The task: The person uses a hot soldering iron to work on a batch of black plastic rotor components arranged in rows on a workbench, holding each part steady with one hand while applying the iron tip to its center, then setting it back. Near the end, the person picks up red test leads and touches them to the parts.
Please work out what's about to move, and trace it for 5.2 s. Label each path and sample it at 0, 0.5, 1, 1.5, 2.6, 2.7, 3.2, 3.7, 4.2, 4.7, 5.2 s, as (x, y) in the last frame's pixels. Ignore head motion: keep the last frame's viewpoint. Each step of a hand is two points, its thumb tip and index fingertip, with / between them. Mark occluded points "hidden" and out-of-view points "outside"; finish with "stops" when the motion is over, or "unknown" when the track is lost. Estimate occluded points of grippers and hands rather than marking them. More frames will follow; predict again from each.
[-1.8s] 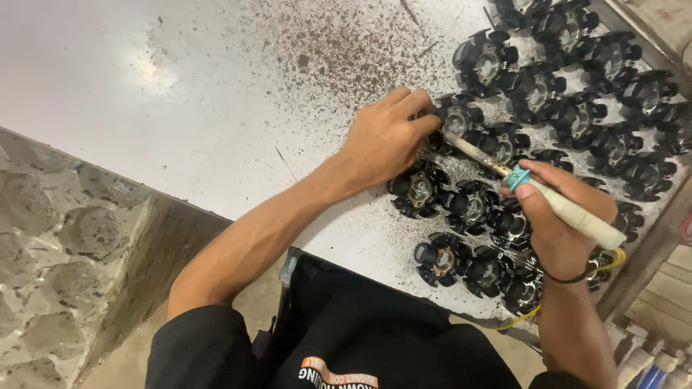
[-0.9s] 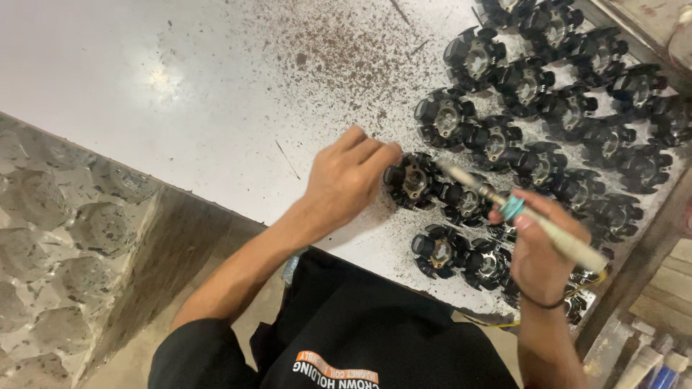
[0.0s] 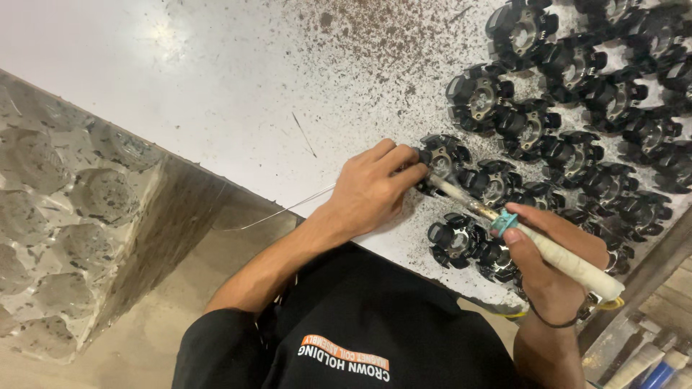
soldering iron with teal collar and yellow cord: (519, 232) (543, 247) outside (601, 341) (601, 341) hidden hidden hidden hidden hidden hidden
soldering iron with cream handle and green cord: hidden hidden hidden (642, 362) (534, 298) (543, 256) (480, 243) (466, 243) (465, 240) stops
thin solder wire: (324, 192) (406, 281) (483, 365) (467, 348) (523, 324) (529, 278) hidden hidden hidden (308, 210) hidden
left hand: (404, 185)/(420, 172) (390, 235)/(411, 238) (478, 361)/(478, 370) (468, 349)/(462, 350) (524, 327)/(528, 325) (526, 291)/(530, 291) (405, 174)/(427, 172) (393, 182)/(405, 173) (395, 179)/(409, 174) (386, 185)/(405, 171) (389, 184)/(409, 171)
right hand: (509, 230)/(516, 210) (551, 256)/(545, 231) outside (592, 365)/(591, 352) (511, 326)/(535, 317) (479, 318)/(505, 308) (489, 260)/(484, 233) (469, 260)/(469, 237) stops

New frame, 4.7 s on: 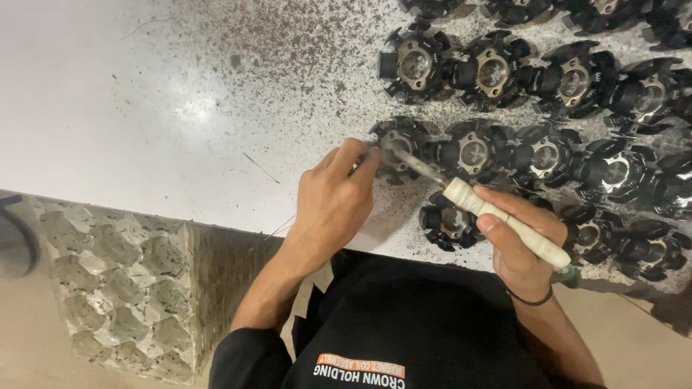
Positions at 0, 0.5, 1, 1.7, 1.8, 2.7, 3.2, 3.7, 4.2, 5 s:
soldering iron with cream handle and green cord: (471, 201) (477, 199) (525, 189) (494, 123) (495, 120) (498, 119) (496, 118) (525, 22) (511, 27) (519, 23)
thin solder wire: (288, 223) hidden hidden hidden hidden hidden hidden (307, 175) (306, 179) (313, 170)
left hand: (362, 172)/(375, 152) (364, 170)/(378, 150) (365, 166)/(373, 150) (384, 77)/(397, 65) (387, 73)/(400, 61) (389, 72)/(399, 62) (389, 72)/(399, 56) outside outside outside
right hand: (485, 221)/(484, 192) (489, 218)/(487, 193) (543, 206)/(537, 177) (511, 138)/(507, 116) (513, 135)/(506, 113) (515, 134)/(510, 109) (516, 132)/(512, 110) (534, 36)/(529, 6) (523, 44)/(520, 22) (534, 42)/(529, 14)

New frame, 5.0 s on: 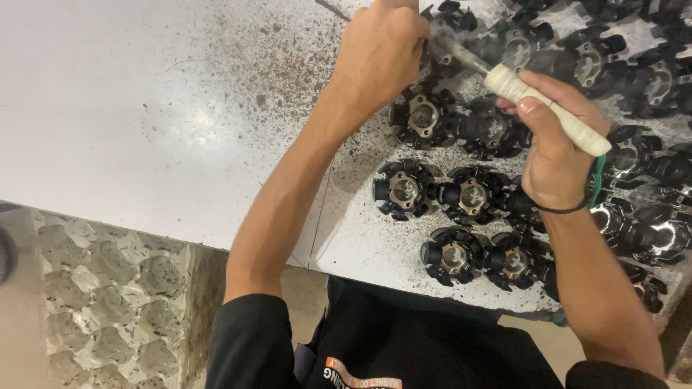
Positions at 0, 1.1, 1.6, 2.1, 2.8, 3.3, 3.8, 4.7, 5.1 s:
soldering iron with cream handle and green cord: (515, 89) outside (528, 2) (530, 3) (531, 1) outside (597, 25) (597, 25) (604, 25)
thin solder wire: (322, 200) hidden (320, 189) (325, 187) (322, 189) (327, 180) (329, 191) (334, 210) (333, 212)
right hand: (527, 105)/(522, 81) (545, 4)/outside (541, 8)/outside (545, 10)/outside (548, 9)/outside outside (612, 35)/(603, 12) (617, 35)/(605, 12) (623, 38)/(615, 11)

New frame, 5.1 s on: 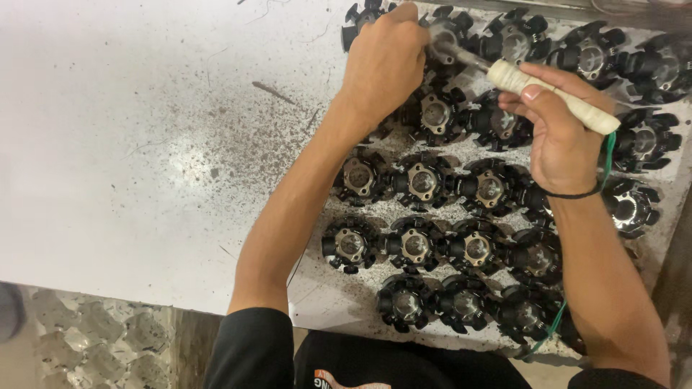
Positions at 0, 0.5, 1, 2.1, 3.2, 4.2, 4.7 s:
soldering iron with cream handle and green cord: (518, 81) (514, 82) (505, 160) (507, 159) (494, 226) (497, 222) (491, 225)
left hand: (415, 49)/(416, 50) (418, 40)/(421, 37) (403, 110)/(416, 103) (408, 113)/(415, 112) (394, 178)/(407, 168) (399, 181)/(409, 175) (403, 177)/(408, 171)
right hand: (535, 92)/(526, 68) (531, 90)/(523, 67) (515, 175)/(513, 150) (524, 169)/(519, 147) (505, 239)/(502, 219) (507, 238)/(505, 217) (502, 238)/(500, 217)

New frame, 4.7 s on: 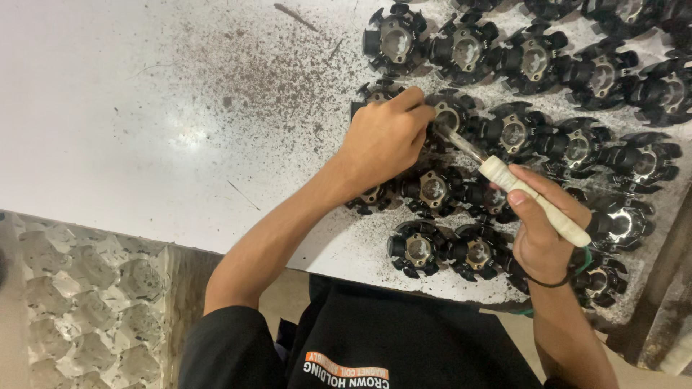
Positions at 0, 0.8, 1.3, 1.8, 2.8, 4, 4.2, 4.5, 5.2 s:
soldering iron with cream handle and green cord: (506, 179) (486, 241) (482, 245) (491, 243) (469, 301) (466, 308) (460, 310) (470, 307) (499, 310)
thin solder wire: hidden (288, 255) (287, 253) (290, 252) (301, 266) (301, 269) (303, 268) (315, 270) (343, 274)
left hand: (421, 125)/(426, 119) (404, 195)/(412, 185) (405, 196)/(412, 190) (410, 194)/(416, 187) (389, 260)/(402, 245) (392, 260)/(400, 246) (395, 260)/(402, 244) (384, 264)/(396, 251) (439, 259)/(451, 248)
right hand: (516, 192)/(516, 172) (497, 255)/(499, 233) (493, 262)/(499, 238) (498, 260)/(503, 239) (481, 323)/(483, 293) (479, 327)/(480, 298) (471, 329)/(473, 304) (481, 327)/(482, 300) (511, 336)/(508, 306)

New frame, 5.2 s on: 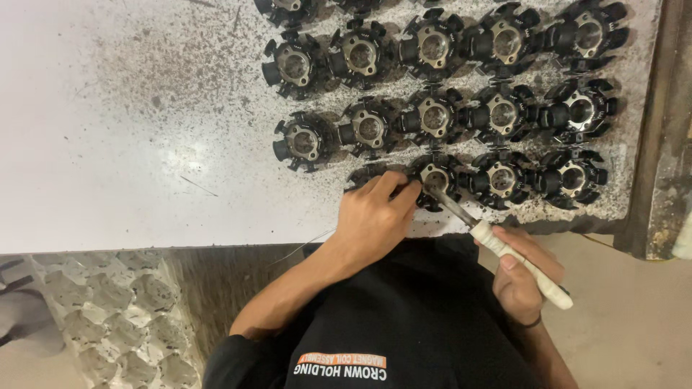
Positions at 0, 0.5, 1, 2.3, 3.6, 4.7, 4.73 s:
soldering iron with cream handle and green cord: (492, 240) (492, 240) (501, 240) (503, 171) (507, 167) (501, 95) (502, 94)
thin solder wire: (316, 239) (310, 239) hidden (311, 207) hidden hidden hidden
left hand: (410, 202)/(416, 186) (410, 203)/(418, 187) (410, 201)/(418, 187) (403, 139)/(416, 120) (411, 133)/(416, 125) (400, 54)/(418, 43) (401, 51)/(419, 41)
right hand: (509, 263)/(501, 233) (509, 261)/(498, 230) (517, 262)/(505, 234) (524, 185)/(514, 163) (530, 182)/(520, 160) (520, 105)/(509, 80) (521, 103)/(510, 78)

